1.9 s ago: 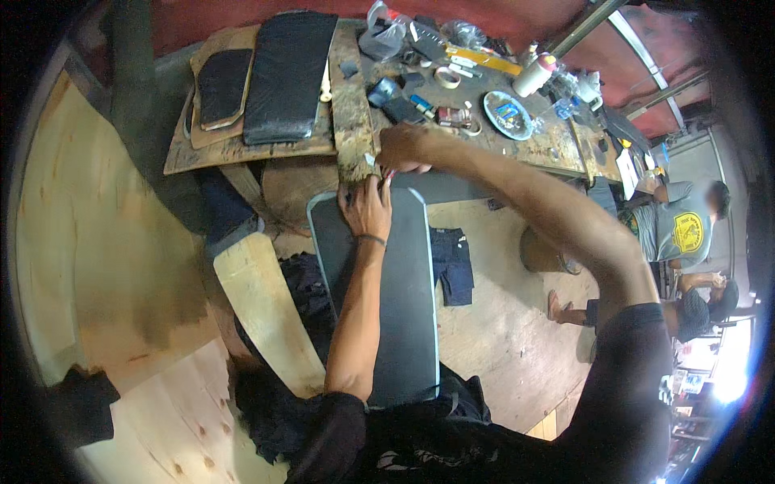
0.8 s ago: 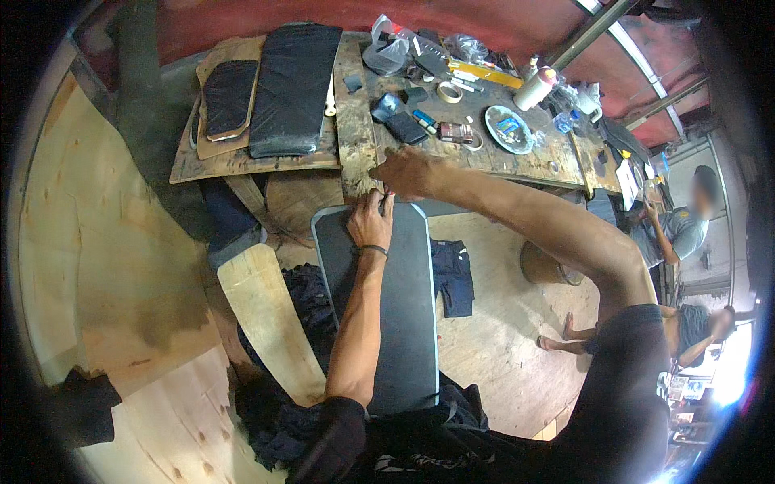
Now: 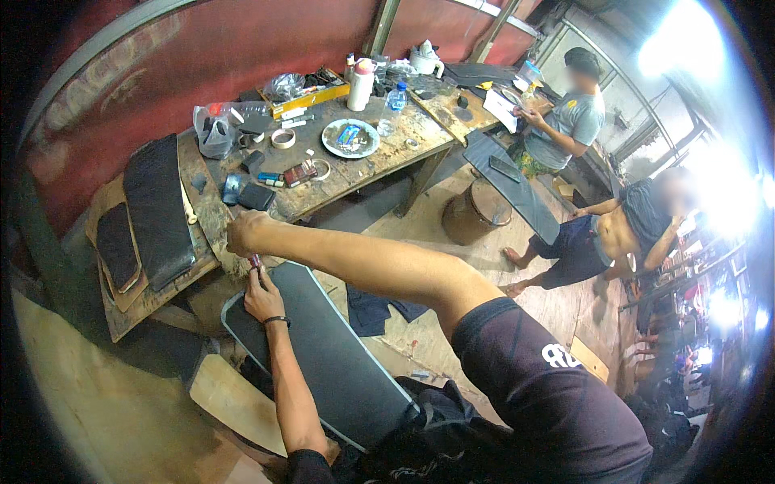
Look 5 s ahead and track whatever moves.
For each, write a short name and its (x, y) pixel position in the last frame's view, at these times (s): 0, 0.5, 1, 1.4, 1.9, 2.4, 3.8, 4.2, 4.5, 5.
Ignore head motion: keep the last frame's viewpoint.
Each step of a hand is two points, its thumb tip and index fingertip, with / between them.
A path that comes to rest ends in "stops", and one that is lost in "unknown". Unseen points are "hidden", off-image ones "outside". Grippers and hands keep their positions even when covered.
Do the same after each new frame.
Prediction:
red-handled screwdriver: (256, 260) hidden hidden hidden hidden hidden (499, 248) (408, 272) (268, 276) (246, 283)
left hand: (261, 268)/(256, 265) (262, 274)/(255, 273) (259, 272)/(254, 267) (258, 272)/(253, 271) (257, 270)/(248, 267) (251, 282)/(248, 277) (250, 221)/(243, 221) (224, 256)/(206, 253) (244, 301)/(228, 296) (255, 293)/(238, 290)
right hand: (234, 252)/(242, 244) (237, 271)/(236, 264) (233, 261)/(234, 253) (232, 262)/(231, 255) (234, 261)/(236, 254) (226, 262)/(223, 253) (487, 237)/(484, 223) (401, 281)/(405, 262) (275, 282)/(277, 269) (246, 280)/(249, 263)

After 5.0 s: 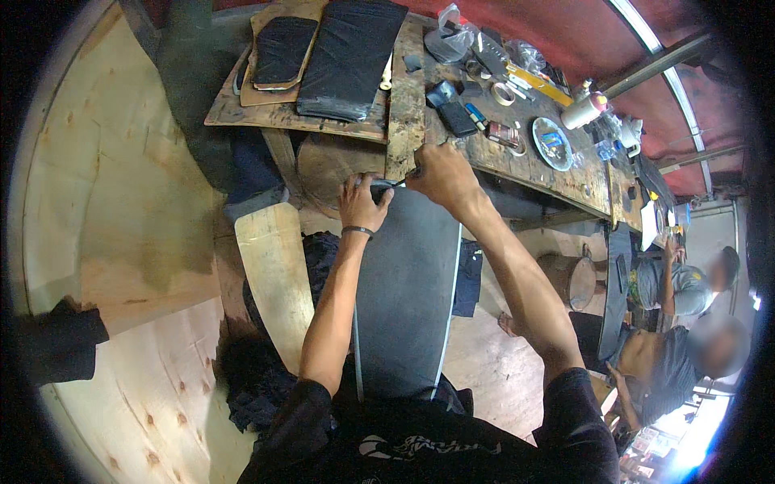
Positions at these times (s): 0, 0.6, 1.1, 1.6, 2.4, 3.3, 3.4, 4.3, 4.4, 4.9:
red-handled screwdriver: (408, 180) (402, 181) (396, 183) (399, 181) hidden hidden hidden hidden hidden (433, 190)
left hand: (390, 192)/(375, 176) (389, 190)/(374, 175) (391, 191)/(386, 178) (391, 191)/(388, 182) (389, 179)/(382, 175) (383, 173)/(379, 171) (377, 174)/(372, 172) (372, 176)/(368, 167) (371, 178)/(364, 171) (380, 172)/(376, 164)
right hand: (411, 179)/(424, 167) (402, 171)/(412, 158) (403, 178)/(414, 164) (412, 168)/(413, 160) (380, 172)/(382, 156) (377, 147)/(378, 138) (370, 150)/(371, 143) (362, 150)/(361, 144) (370, 149)/(370, 143) (439, 197)/(448, 192)

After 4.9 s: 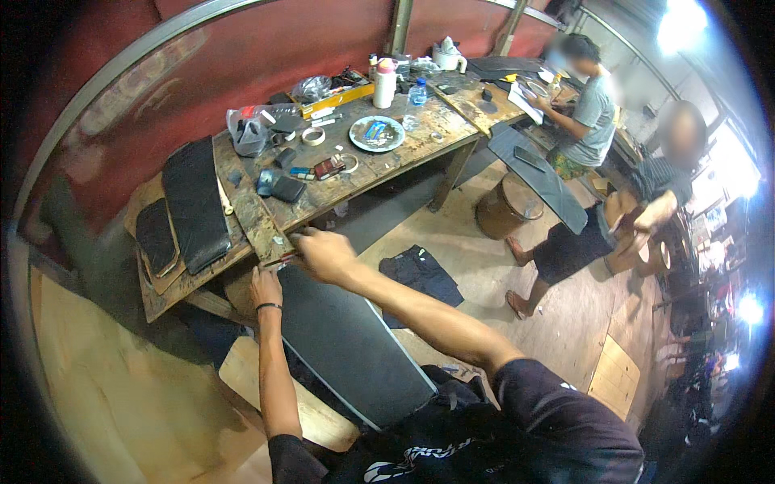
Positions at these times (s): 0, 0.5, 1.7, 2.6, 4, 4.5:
dark gray board with light blue edging: (339, 339) (339, 339) (339, 339) (343, 343) (444, 293) (371, 340)
tapered plywood board: (254, 381) (254, 381) (254, 381) (254, 381) (273, 404) hidden
red-handled screwdriver: (291, 258) (462, 321) (471, 317) (397, 316) (511, 269) (426, 302)
left hand: (272, 270)/(266, 266) (276, 266)/(268, 262) (283, 214)/(272, 218) (339, 370)/(330, 363) (270, 418)/(264, 413) (324, 367)/(319, 358)
right hand: (297, 259)/(303, 250) (463, 321)/(466, 324) (473, 316)/(475, 321) (382, 333)/(393, 333) (492, 277)/(486, 268) (412, 314)/(406, 309)

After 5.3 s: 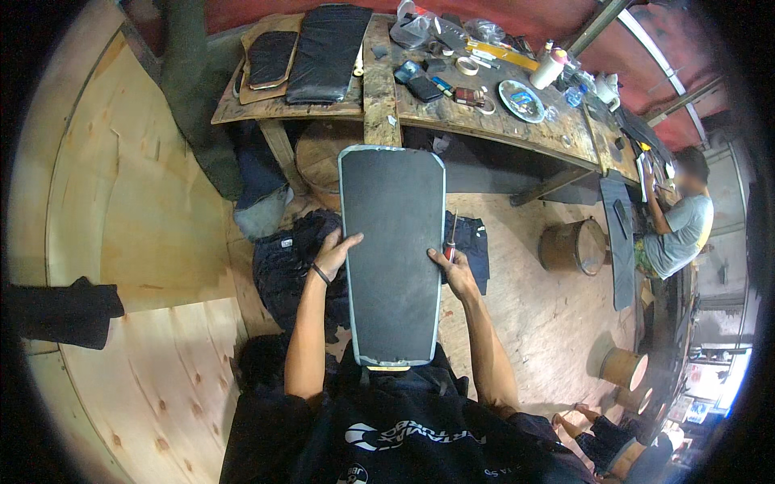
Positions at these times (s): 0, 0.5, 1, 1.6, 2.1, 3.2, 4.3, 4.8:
red-handled screwdriver: (451, 248) (452, 241) (453, 238) (452, 214) (451, 220) (448, 234) (450, 226) (450, 223)
left hand: (359, 229)/(359, 229) (359, 211)/(360, 212) (359, 202)/(357, 203) (358, 197)/(354, 198) (359, 219)/(351, 218) (358, 218)/(357, 219) (360, 212)/(356, 208) (361, 209)/(357, 207)
right hand: (432, 248)/(436, 256) (430, 242)/(431, 247) (434, 238)/(432, 246) (430, 216)/(434, 225) (428, 223)/(432, 231) (426, 238)/(426, 240) (428, 229)/(426, 234) (428, 228)/(426, 231)

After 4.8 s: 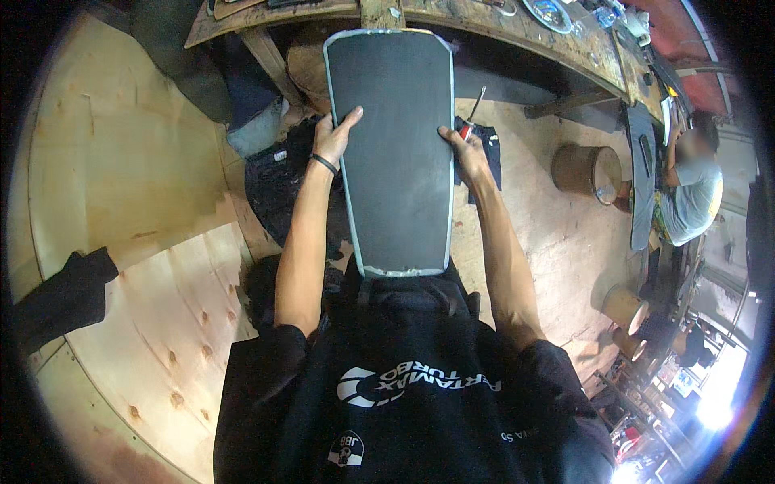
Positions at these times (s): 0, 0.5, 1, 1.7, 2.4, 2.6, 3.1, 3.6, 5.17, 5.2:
red-handled screwdriver: (466, 127) (465, 125) (465, 127) (466, 131) (488, 77) (452, 23) (379, 30) (504, 148) (455, 277) (456, 278)
left hand: (361, 109)/(357, 109) (359, 105)/(355, 101) (360, 106)/(354, 101) (359, 108)/(353, 107) (441, 137)/(422, 87) (442, 139)/(423, 91) (444, 141)/(424, 94) (442, 133)/(424, 85) (372, 225)/(369, 213) (372, 226)/(369, 214)
right hand: (441, 131)/(438, 135) (440, 126)/(440, 136) (441, 127)/(439, 138) (442, 129)/(439, 141) (470, 71)/(476, 87) (444, 30)/(455, 29) (391, 29)/(396, 29) (472, 134)/(472, 132) (430, 271)/(433, 267) (431, 271)/(434, 268)

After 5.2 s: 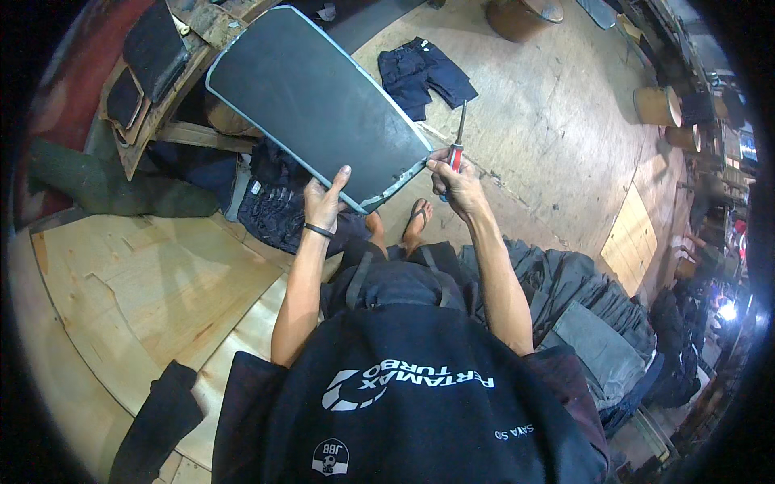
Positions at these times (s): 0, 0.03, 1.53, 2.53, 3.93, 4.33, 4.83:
red-handled screwdriver: (455, 154) (456, 154) (426, 198) (417, 196) (395, 199) (364, 197) (373, 186)
left hand: (346, 168)/(342, 163) (347, 168)/(343, 164) (391, 158)/(402, 139) (381, 201)/(383, 192) (391, 197)/(394, 186) stops
right hand: (428, 165)/(430, 162) (428, 165)/(430, 161) (397, 201)/(401, 202) (390, 201)/(393, 203) (411, 225)/(393, 203) (384, 222)/(377, 192) (381, 206)/(377, 175)

